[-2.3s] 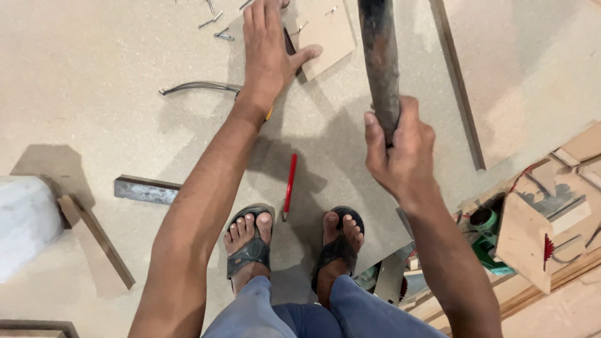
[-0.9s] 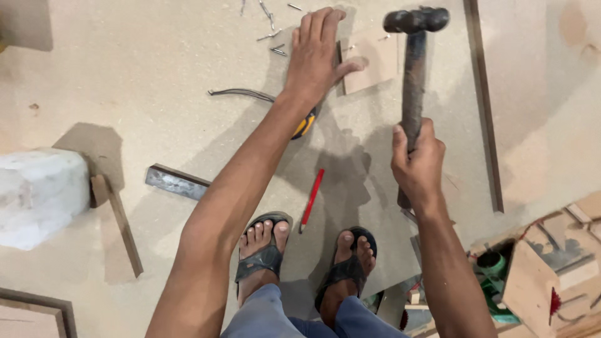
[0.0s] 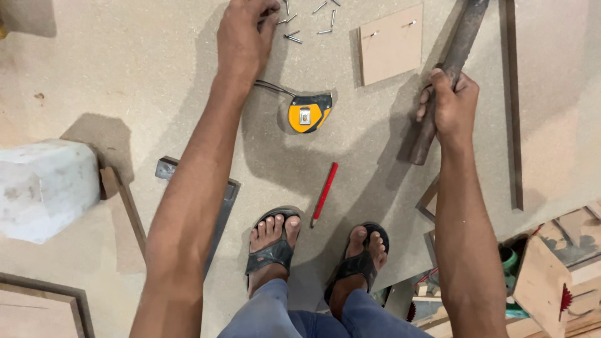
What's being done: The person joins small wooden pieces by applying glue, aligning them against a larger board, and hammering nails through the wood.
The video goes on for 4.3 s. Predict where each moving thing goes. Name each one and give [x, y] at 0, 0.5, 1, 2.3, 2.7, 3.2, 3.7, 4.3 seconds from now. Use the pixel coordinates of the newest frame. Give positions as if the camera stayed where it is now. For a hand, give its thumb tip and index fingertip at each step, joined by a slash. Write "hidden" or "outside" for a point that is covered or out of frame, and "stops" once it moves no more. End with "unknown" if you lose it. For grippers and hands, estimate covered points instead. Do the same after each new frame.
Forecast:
ball-peen hammer: [453, 66] [452, 69] [450, 75] [447, 83] [447, 81] [452, 112] [447, 130] [599, 227]
small square wooden piece: [391, 44] [391, 44] [391, 44] [396, 57] [396, 51] [396, 45] [394, 51] [393, 46]
left hand: [276, 18]/[273, 6] [286, 21]/[280, 14] [331, 16]/[329, 13] [378, 68]/[375, 62] [377, 68]/[375, 61] [371, 74]/[372, 63] [363, 72]/[372, 59] [352, 69]/[371, 53]
right hand: [436, 72]/[433, 85] [437, 71]/[433, 84] [438, 69]/[432, 83] [438, 70]/[433, 84] [438, 70]/[433, 85] [435, 136]/[444, 129] [434, 166]/[453, 153] [466, 205]/[473, 193]

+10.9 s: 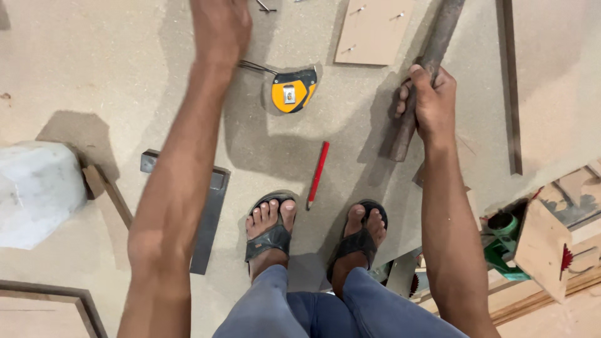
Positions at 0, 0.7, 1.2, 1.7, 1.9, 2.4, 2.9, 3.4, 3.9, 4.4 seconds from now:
ball-peen hammer: [430, 64] [419, 98] [421, 99] [440, 119] [428, 119] [425, 111] [440, 117] [448, 88] [451, 77] [451, 77]
small square wooden piece: [372, 28] [381, 37] [383, 41] [387, 41] [388, 37] [375, 23] [373, 25] [379, 36] [357, 38] [357, 38]
small steel nail: hidden [397, 50] [396, 47] [396, 52] [381, 51] [346, 47] stops
right hand: [415, 67]/[410, 77] [404, 102]/[402, 113] [412, 100]/[402, 107] [428, 147]/[443, 134] [422, 144]/[439, 131] [421, 137]/[437, 129] [430, 147]/[442, 142] [434, 106]/[455, 98] [448, 72]/[463, 18] [160, 52]/outside

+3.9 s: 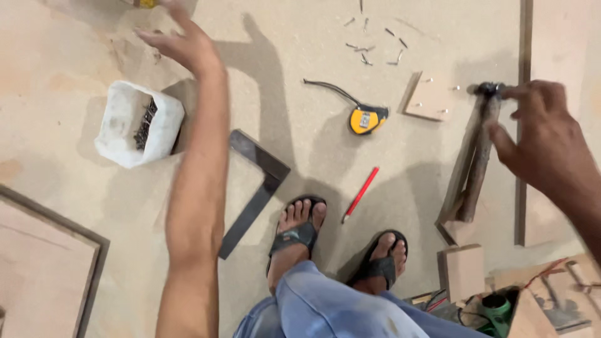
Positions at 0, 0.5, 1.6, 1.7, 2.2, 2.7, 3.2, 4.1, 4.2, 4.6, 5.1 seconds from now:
small square wooden piece: [432, 97] [432, 97] [432, 97] [432, 97] [405, 81] [238, 141] [245, 149] [228, 106] [227, 105] [220, 96] [218, 72]
dark brown wooden slab with cut corner: hidden [147, 9] [292, 9] stops
left hand: [176, 4]/[142, 25] [155, 7]/[158, 9] [368, 124]/[363, 107] [403, 129]/[404, 93] [409, 96]/[399, 61] [204, 139]/[241, 119] [214, 148]/[241, 133] [206, 113]/[231, 93] [206, 114]/[233, 90] [203, 107]/[231, 79] [190, 84]/[225, 63]
right hand: [499, 127]/[516, 94] [309, 58]/[317, 21] [388, 16]/[392, 23] [454, 35]/[461, 28] [555, 95]/[563, 84] [252, 86]/[243, 41] [243, 82]/[247, 41] [239, 117]/[215, 84] [236, 113]/[211, 78] [236, 117]/[210, 82] [237, 136]/[207, 103]

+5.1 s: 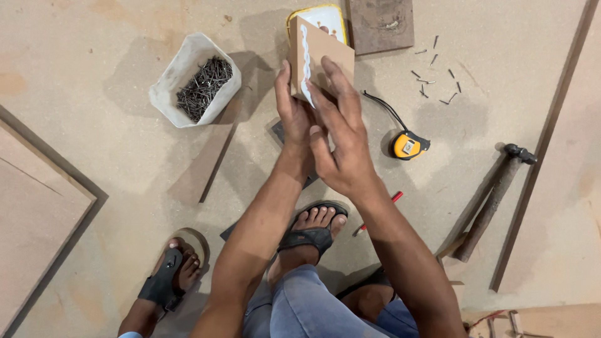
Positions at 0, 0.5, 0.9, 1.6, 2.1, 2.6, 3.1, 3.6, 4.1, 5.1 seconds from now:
small square wooden piece: [320, 62] [319, 95] [308, 85] [259, 96] [263, 84] [279, 89] [276, 68] [271, 52] [259, 95] [271, 82]
left hand: [280, 63]/[317, 54] [264, 74]/[324, 60] [250, 63]/[314, 47] [204, 95]/[253, 63] [214, 87]/[252, 52] [234, 89]/[277, 68] [225, 71]/[270, 38] [215, 60]/[254, 29] [214, 96]/[258, 64] [229, 89]/[270, 65]
right hand: [320, 132]/[309, 91] [347, 97]/[331, 54] [347, 105]/[331, 69] [307, 75]/[317, 29] [334, 84]/[346, 45] [312, 101]/[292, 61] [307, 117]/[290, 74] [326, 119]/[320, 71] [320, 71]/[317, 26] [297, 115]/[277, 71]

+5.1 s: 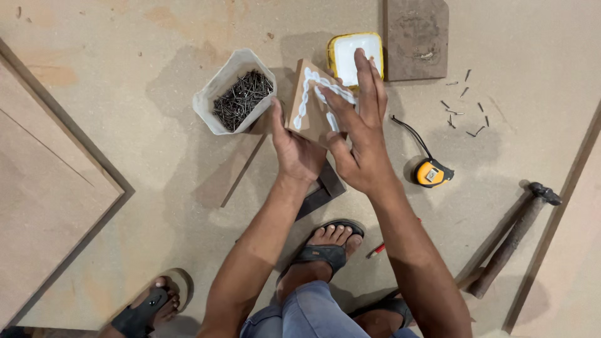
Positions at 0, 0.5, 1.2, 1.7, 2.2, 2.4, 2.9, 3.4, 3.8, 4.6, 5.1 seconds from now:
small square wooden piece: [319, 103] [320, 91] [320, 102] [294, 95] [296, 102] [304, 92] [314, 87] [308, 76] [419, 105] [332, 143] [328, 121]
left hand: [271, 103]/[311, 84] [271, 89]/[319, 70] [261, 88]/[320, 67] [236, 86]/[290, 59] [239, 93]/[294, 67] [245, 87]/[296, 58] [259, 82]/[313, 60] [246, 72]/[295, 47] [370, 67]/[434, 60] [279, 107]/[344, 102] [282, 99]/[340, 91]
right hand: [335, 135]/[322, 92] [326, 156]/[313, 109] [350, 144]/[333, 96] [364, 112]/[361, 76] [363, 99]/[373, 66] [351, 119]/[359, 79] [326, 141]/[315, 92] [354, 150]/[346, 109] [559, 229]/[569, 175] [333, 179]/[345, 106] [308, 207]/[306, 142]

